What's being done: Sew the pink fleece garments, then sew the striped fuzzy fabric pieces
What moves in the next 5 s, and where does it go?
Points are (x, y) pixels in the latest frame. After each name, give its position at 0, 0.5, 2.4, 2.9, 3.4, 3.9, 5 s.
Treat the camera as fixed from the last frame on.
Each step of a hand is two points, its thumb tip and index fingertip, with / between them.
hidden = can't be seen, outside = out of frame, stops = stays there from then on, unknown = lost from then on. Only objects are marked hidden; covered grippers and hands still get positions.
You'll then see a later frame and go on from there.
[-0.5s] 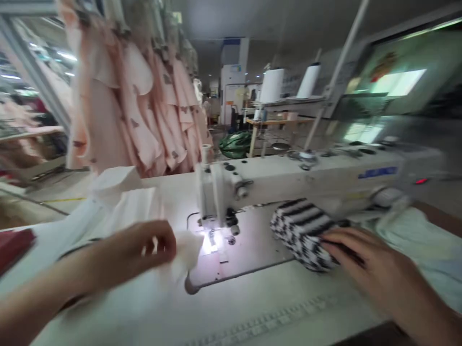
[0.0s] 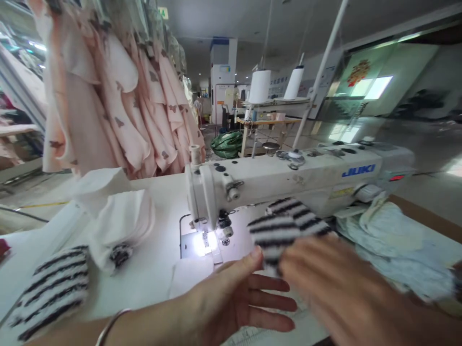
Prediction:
black-and-white striped fuzzy fabric piece: (278, 238) (183, 291) (193, 292) (197, 275) (194, 273) (192, 262) (188, 244)
left hand: (264, 254)/(283, 271) (187, 266)/(193, 267) (194, 280)/(207, 261) (192, 265)/(205, 250) (184, 273)/(199, 265) (185, 283)/(199, 282) (193, 248)/(199, 249)
right hand: (303, 272)/(292, 281) (207, 309)/(202, 287) (219, 291)/(203, 271) (220, 270)/(204, 253) (241, 292)/(207, 272) unknown

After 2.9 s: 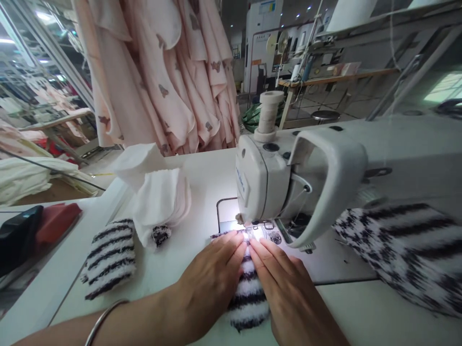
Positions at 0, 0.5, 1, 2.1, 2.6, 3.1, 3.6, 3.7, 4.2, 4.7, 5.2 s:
black-and-white striped fuzzy fabric piece: (244, 281) (242, 282) (238, 266) (230, 240) (235, 245) (238, 257) (243, 254) (241, 255) (240, 251) (239, 250) (230, 227)
left hand: (237, 267)/(251, 250) (232, 283)/(250, 276) (231, 292)/(248, 292) (237, 247)/(244, 248) (237, 255)/(242, 251) (231, 265)/(245, 260) (247, 275)/(252, 263) (250, 285)/(252, 275) (242, 286)/(252, 285) (246, 293)/(255, 288) (241, 264)/(250, 257)
right hand: (275, 283)/(250, 252) (313, 327)/(259, 283) unknown

